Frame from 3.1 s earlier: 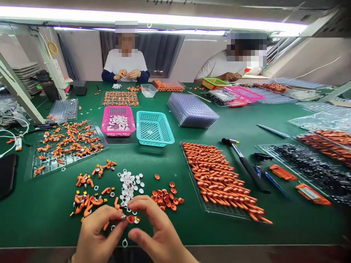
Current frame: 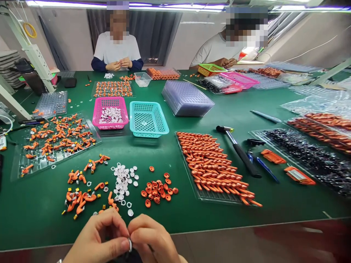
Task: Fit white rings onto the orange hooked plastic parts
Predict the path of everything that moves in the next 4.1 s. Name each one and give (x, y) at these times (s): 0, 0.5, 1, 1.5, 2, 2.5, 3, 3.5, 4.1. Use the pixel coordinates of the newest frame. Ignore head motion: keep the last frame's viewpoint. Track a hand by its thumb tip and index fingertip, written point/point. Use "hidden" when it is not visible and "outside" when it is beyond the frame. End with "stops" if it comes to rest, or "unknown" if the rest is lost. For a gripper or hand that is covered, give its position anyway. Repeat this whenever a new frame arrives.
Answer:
orange hooked plastic part: hidden hidden hidden hidden hidden hidden (166, 228) (153, 230) (153, 245)
small white ring: (130, 245) (132, 260) (150, 239) (144, 262) outside (145, 261) (153, 222) (140, 229) (137, 243)
small white disc: (131, 213) (131, 213) (131, 213) (131, 213) (131, 213) (131, 213) (131, 211) (131, 217) (128, 226)
left hand: (131, 241)/(126, 243) (136, 255)/(128, 258) unknown
right hand: (137, 243)/(129, 246) (139, 256)/(130, 256) (155, 240)/(150, 243) (154, 257)/outside (153, 261)/outside (159, 261)/outside (158, 223)/(158, 228) (146, 230)/(143, 234) (145, 244)/(141, 248)

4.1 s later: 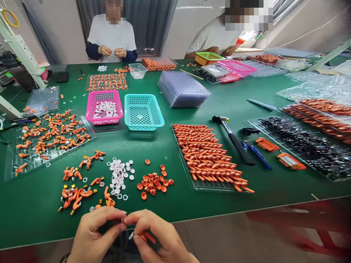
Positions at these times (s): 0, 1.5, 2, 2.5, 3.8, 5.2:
orange hooked plastic part: (147, 237) (142, 231) (144, 230) (152, 229) (161, 219) (145, 227)
small white ring: (132, 235) (128, 232) (130, 231) (139, 228) (145, 216) (132, 224)
small white disc: (123, 220) (128, 232) (129, 231) (138, 228) (144, 216) hidden
round orange cap: (140, 186) (140, 186) (140, 186) (140, 186) (135, 209) (130, 224)
left hand: (123, 220)/(129, 218) (124, 235)/(125, 229) unknown
right hand: (139, 236)/(135, 240) (131, 233)/(133, 234) (135, 234)/(133, 234) (145, 229)/(142, 233) (149, 215)/(153, 222) (137, 224)/(140, 232)

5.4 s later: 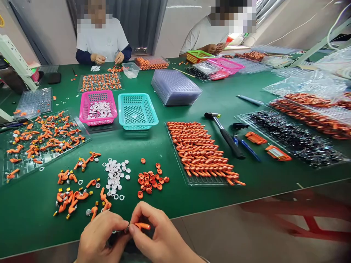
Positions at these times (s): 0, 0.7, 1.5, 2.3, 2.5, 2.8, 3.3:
orange hooked plastic part: (142, 226) (145, 231) (127, 230) (129, 232) stops
left hand: (126, 227)/(128, 231) (135, 236)/(132, 241) (134, 236)/(125, 228) (121, 232)/(125, 229) (118, 232)/(128, 231) unknown
right hand: (132, 228)/(135, 230) (125, 239)/(135, 235) (127, 230)/(126, 227) (133, 230)/(130, 223) (131, 232)/(127, 225) (131, 234)/(126, 227) (129, 234)/(125, 228)

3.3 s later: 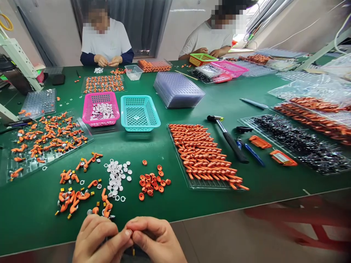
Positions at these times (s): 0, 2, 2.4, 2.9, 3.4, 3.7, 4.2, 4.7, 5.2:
orange hooked plastic part: (132, 235) (130, 235) (131, 237) (129, 235) (126, 236) (126, 234) (128, 229) stops
round orange cap: hidden hidden hidden (122, 222) (127, 217) (129, 217) (131, 220) (130, 220) (128, 225)
right hand: (130, 235)/(127, 229) (132, 240)/(131, 230) (130, 248)/(132, 229) (133, 233)/(125, 219) (129, 242)/(127, 221) (128, 239)/(129, 221) (125, 239)/(130, 227) (127, 235)/(130, 227) (127, 234)/(129, 228)

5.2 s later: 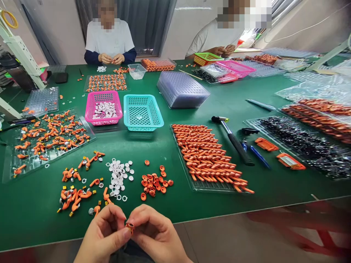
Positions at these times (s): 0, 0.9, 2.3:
left hand: (131, 227)/(124, 224) (121, 224)/(127, 221) (130, 229)/(127, 242)
right hand: (129, 233)/(131, 228) (133, 240)/(130, 230) (133, 235)/(132, 233)

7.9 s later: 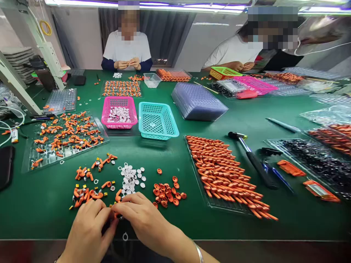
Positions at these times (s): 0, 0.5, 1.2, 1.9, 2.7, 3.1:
orange hooked plastic part: (115, 213) (121, 209) (141, 214) (146, 227) (150, 228) hidden
small white ring: hidden (124, 216) (137, 222) (139, 223) (138, 224) (141, 246)
left hand: (112, 213)/(112, 222) (115, 212)/(122, 204) (139, 229)/(136, 220) (141, 222)/(139, 221) unknown
right hand: (121, 212)/(110, 212) (130, 214)/(127, 209) (145, 220)/(140, 210) (155, 225)/(146, 236) (146, 226)/(142, 230) (146, 239)/(142, 245)

